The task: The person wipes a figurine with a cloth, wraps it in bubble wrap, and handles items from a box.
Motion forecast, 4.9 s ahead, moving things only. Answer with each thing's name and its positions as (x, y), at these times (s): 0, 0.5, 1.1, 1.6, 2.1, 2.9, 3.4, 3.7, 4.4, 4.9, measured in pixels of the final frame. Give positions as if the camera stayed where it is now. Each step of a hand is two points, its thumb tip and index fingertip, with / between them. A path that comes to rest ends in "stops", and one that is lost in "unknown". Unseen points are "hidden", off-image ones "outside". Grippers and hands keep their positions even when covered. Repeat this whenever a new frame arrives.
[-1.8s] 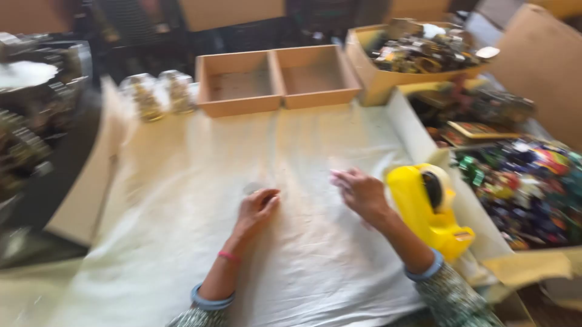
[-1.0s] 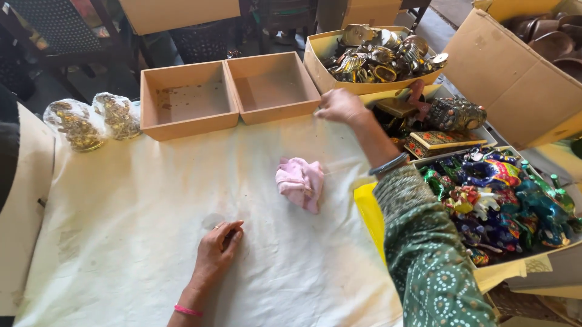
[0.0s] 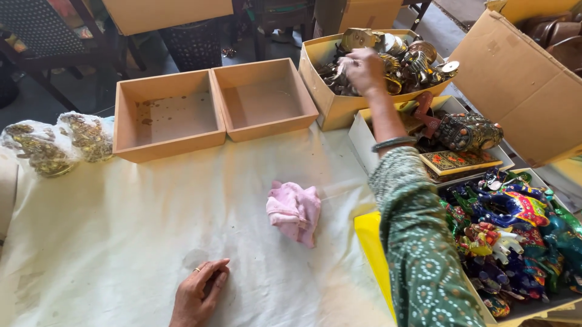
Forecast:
pink cloth: (294, 211) (294, 211) (294, 211) (294, 211) (294, 211) (276, 203) (186, 258) (184, 271) (187, 261) (217, 254)
copper-coloured deity figurine: hidden hidden (393, 65) (350, 78) (201, 248) (200, 262) (191, 266) (172, 250) (191, 278) (172, 265)
left hand: (224, 275)/(225, 260) (224, 275)/(225, 260) (224, 273)/(227, 261) (221, 271)/(224, 262) (172, 259)/(218, 246) (151, 259)/(208, 242) (157, 256)/(197, 236) (129, 265)/(180, 233) (153, 264)/(201, 235) (124, 268)/(173, 241)
right hand: (345, 58)/(348, 55) (379, 94)/(404, 72) (413, 47)/(428, 41) (359, 57)/(359, 63) (196, 261)/(200, 245) (279, 218)/(278, 203) (210, 274)/(187, 258) (213, 296)/(185, 292) (211, 288)/(175, 283) (232, 263)/(215, 263)

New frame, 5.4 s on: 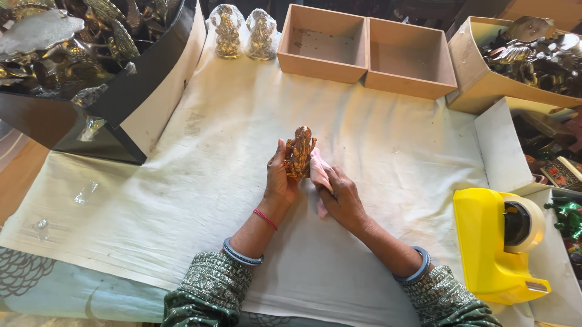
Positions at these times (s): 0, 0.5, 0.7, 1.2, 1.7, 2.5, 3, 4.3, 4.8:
pink cloth: (319, 174) (326, 168) (338, 174) (326, 182) (359, 154) (346, 168) (351, 166) (347, 175) (352, 176)
copper-coloured deity figurine: (299, 153) (299, 157) (314, 168) (308, 174) (327, 159) (324, 157) (328, 173) (335, 156) (338, 154)
left hand: (280, 140)/(299, 138) (279, 141)/(302, 137) (296, 146)/(315, 141) (289, 144)/(315, 148) (341, 182)/(334, 158) (333, 176)/(329, 161) (311, 154)/(320, 168) (317, 154)/(327, 151) (331, 171)/(331, 147)
right hand: (322, 186)/(318, 169) (327, 188)/(323, 172) (334, 174)/(332, 166) (314, 191)/(318, 178) (352, 153)/(358, 149) (333, 177)/(335, 175) (347, 174)/(344, 158) (330, 179)/(340, 163) (344, 177)/(347, 168)

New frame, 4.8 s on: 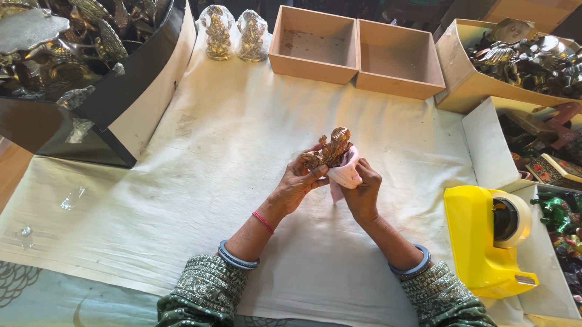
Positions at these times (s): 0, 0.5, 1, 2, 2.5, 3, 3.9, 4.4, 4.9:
pink cloth: (345, 173) (359, 150) (343, 171) (344, 159) (334, 168) (332, 181) (358, 157) (323, 181) (338, 158)
copper-coloured deity figurine: (330, 152) (332, 159) (335, 160) (320, 147) (312, 138) (318, 145) (325, 158) (332, 154) (322, 163)
left hand: (323, 168)/(323, 145) (312, 155)/(300, 138) (313, 157)/(309, 144) (322, 168)/(318, 145) (316, 165)/(312, 143) (317, 168)/(317, 149) (322, 174)/(322, 155) (332, 182)/(325, 153) (329, 180)/(330, 161)
right hand: (336, 175)/(340, 165) (358, 150)/(353, 140) (324, 185)/(321, 172) (331, 164)/(339, 155) (332, 174)/(332, 162) (320, 182)/(322, 167) (355, 159)/(355, 149) (317, 182)/(322, 170) (337, 166)/(342, 141)

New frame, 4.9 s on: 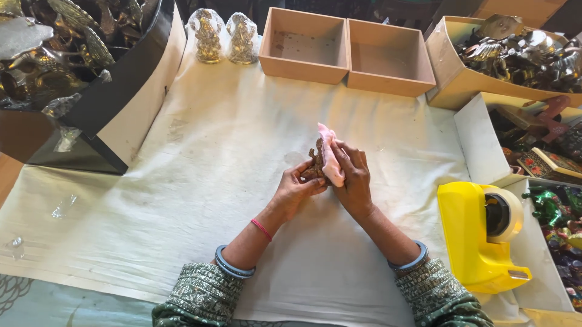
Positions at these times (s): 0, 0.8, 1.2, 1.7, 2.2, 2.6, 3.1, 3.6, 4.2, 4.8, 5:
pink cloth: (330, 158) (335, 172) (338, 171) (329, 172) (326, 167) (308, 189) (326, 170) (332, 172) (325, 167) (313, 172) (309, 185)
copper-coloured deity figurine: (316, 163) (317, 163) (318, 161) (308, 154) (297, 155) (291, 154) (303, 156) (318, 154) (301, 175) (302, 178) (293, 161)
left hand: (323, 180)/(323, 162) (317, 169)/(305, 140) (318, 169)/(320, 158) (312, 163)/(313, 155) (295, 155)/(293, 148) (291, 154)/(288, 145) (306, 165)/(306, 150) (318, 168)/(305, 146) (285, 152)/(301, 141) (291, 156)/(311, 149) (271, 152)/(300, 145)
right hand: (330, 166)/(333, 141) (307, 187)/(310, 162) (311, 186)/(321, 167) (314, 179)/(328, 166) (328, 171)/(329, 163) (308, 195)/(306, 192) (320, 181)/(324, 157) (316, 173)/(328, 157) (336, 171)/(338, 149) (324, 176)/(320, 154) (316, 192)/(302, 174)

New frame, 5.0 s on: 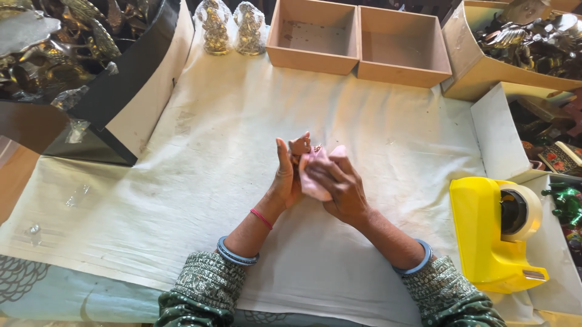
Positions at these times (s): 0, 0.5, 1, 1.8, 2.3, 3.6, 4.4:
pink cloth: (317, 174) (312, 167) (346, 155) (314, 170) (333, 157) (352, 163) (337, 164)
copper-coloured deity figurine: (301, 150) (307, 157) (313, 164) (300, 152) (307, 158) (324, 150) (315, 150)
left hand: (279, 141)/(309, 134) (286, 141)/(316, 144) (287, 141)/(320, 149) (281, 140)/(314, 141) (281, 138)/(316, 139) (326, 166)/(330, 153) (325, 168)/(322, 150)
right hand: (324, 182)/(310, 163) (322, 180)/(299, 162) (345, 158)/(342, 145) (315, 188)/(297, 168) (336, 163)/(332, 140) (345, 161)/(344, 156) (337, 169)/(331, 155)

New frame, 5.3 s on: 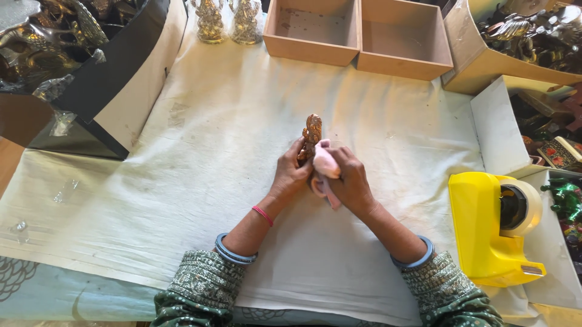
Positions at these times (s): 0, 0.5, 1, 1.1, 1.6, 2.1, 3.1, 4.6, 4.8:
pink cloth: (325, 168) (318, 162) (320, 160) (317, 167) (319, 169) (336, 153) (334, 150) (328, 159) (313, 169)
left hand: (318, 158)/(314, 140) (320, 165)/(313, 138) (320, 165)/(305, 128) (322, 169)/(303, 126) (322, 167)/(306, 130) (310, 148)/(316, 136) (297, 141)/(315, 141) (289, 137)/(315, 132) (287, 136)/(311, 127)
right hand: (328, 165)/(327, 146) (325, 173)/(311, 148) (320, 164)/(323, 143) (323, 174)/(310, 148) (314, 176)/(311, 147) (335, 159)/(333, 148) (336, 160)/(333, 134) (325, 167)/(326, 154) (323, 178)/(317, 159)

